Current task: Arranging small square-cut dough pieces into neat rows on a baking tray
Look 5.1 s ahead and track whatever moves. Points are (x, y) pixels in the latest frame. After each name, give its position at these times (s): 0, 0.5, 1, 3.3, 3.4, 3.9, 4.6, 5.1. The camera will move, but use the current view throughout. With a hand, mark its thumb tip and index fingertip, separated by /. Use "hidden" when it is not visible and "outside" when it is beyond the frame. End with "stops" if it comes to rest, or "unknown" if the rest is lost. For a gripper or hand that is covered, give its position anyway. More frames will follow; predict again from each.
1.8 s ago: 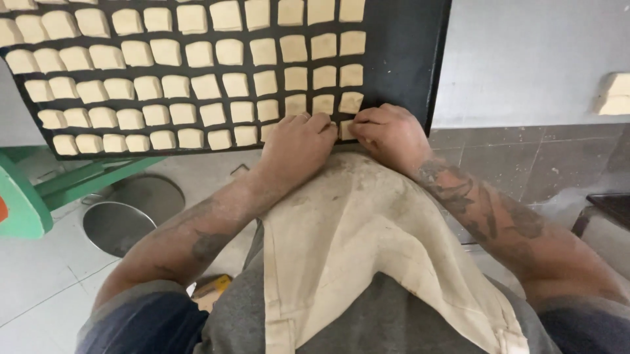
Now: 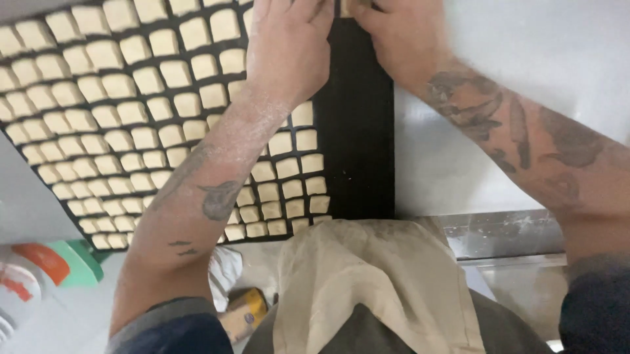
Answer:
small stack of dough pieces: hidden hidden outside (308, 60) (321, 46) (309, 85) (324, 86) (313, 91)
small stack of dough pieces: hidden hidden hidden hidden (362, 45) (365, 80) (354, 85) (381, 90)
left hand: (321, 32)/outside (376, 21)/outside outside (313, 66)/(305, 60) (314, 54)/(309, 55) (311, 90)/(315, 77) (310, 88)/(319, 79) (304, 96)/(313, 65)

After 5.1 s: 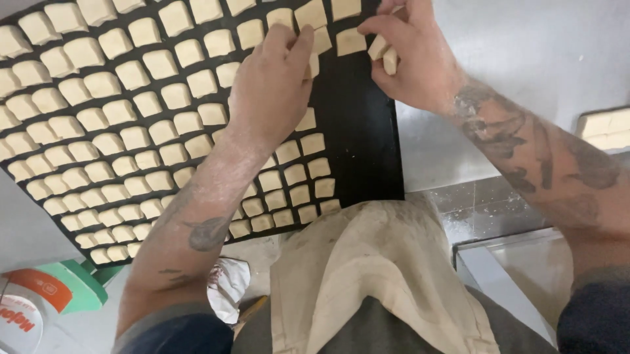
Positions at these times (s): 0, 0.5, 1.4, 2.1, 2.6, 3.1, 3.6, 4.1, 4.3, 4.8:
small stack of dough pieces: (312, 65) (330, 88) (312, 98) (339, 112) (339, 110) stops
small stack of dough pieces: (384, 53) (362, 88) (385, 89) (380, 98) (360, 105) stops
small stack of dough pieces: hidden hidden hidden hidden hidden hidden (610, 134) (608, 129) (605, 145) outside
small stack of dough pieces: hidden hidden hidden hidden hidden hidden outside (622, 127) (628, 144) outside
left hand: (304, 71)/(310, 34) (331, 71)/(321, 58) (312, 109)/(327, 83) (339, 121)/(336, 113) (336, 114)/(335, 110) (292, 15)/(313, 10) (369, 28)/outside (592, 131)/(600, 117) (594, 146)/(595, 126) outside
right hand: (372, 59)/(362, 30) (368, 89)/(360, 79) (376, 90)/(371, 70) (375, 99)/(381, 85) (365, 109)/(364, 102) (383, 149)/(385, 129) (502, 200)/(503, 175) (596, 122)/(614, 111) (604, 145)/(616, 122) outside

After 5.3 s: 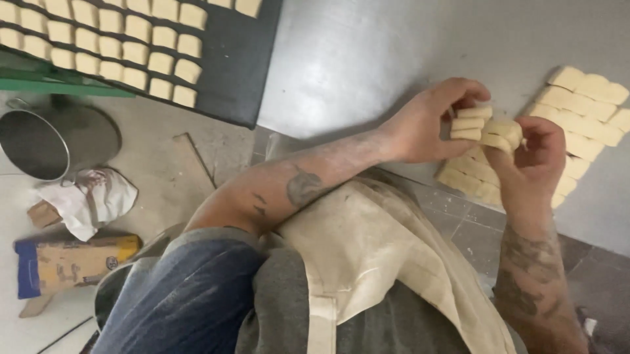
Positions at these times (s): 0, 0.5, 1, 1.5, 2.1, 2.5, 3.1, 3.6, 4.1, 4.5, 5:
small stack of dough pieces: (471, 123) outside (206, 16) (217, 51) (178, 52) (208, 73) hidden hidden hidden hidden hidden
small stack of dough pieces: (501, 136) (284, 55) (239, 29) (237, 58) (237, 72) (233, 81) hidden hidden hidden hidden hidden
square dough piece: hidden hidden hidden hidden hidden hidden hidden (442, 142) (210, 104) (217, 109) (212, 108)
square dough piece: hidden hidden hidden hidden hidden hidden hidden (494, 166) (257, 123) (241, 116) (237, 116)
left hand: (468, 144)/(483, 102) (199, 20)/outside (202, 29)/(210, 23) (221, 65)/(217, 57) (187, 69)/(204, 47) (209, 90)/(219, 85) (396, 172)/(411, 156) (441, 144)/(450, 132) (217, 115)/(215, 91) (213, 114)/(215, 112) (204, 79)/(202, 76)
right hand: (490, 148)/(519, 122) (281, 71)/(281, 36) (255, 53)/(247, 32) (246, 74)/(243, 56) (243, 87)/(247, 70) (238, 98)/(236, 91) (459, 165)/(484, 126) (482, 167)/(497, 154) (265, 135)/(265, 111) (250, 124)/(244, 120) (245, 138)/(239, 125)

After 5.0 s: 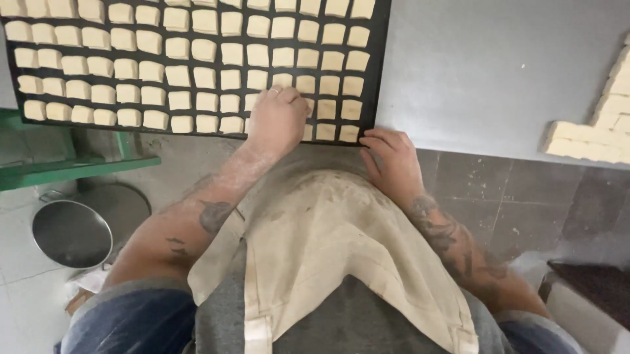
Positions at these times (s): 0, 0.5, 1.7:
left hand: (309, 109)/(304, 108) (367, 147)/(365, 135) (303, 180)/(302, 164)
right hand: (364, 151)/(360, 140) (446, 165)/(450, 152) (473, 164)/(467, 171)

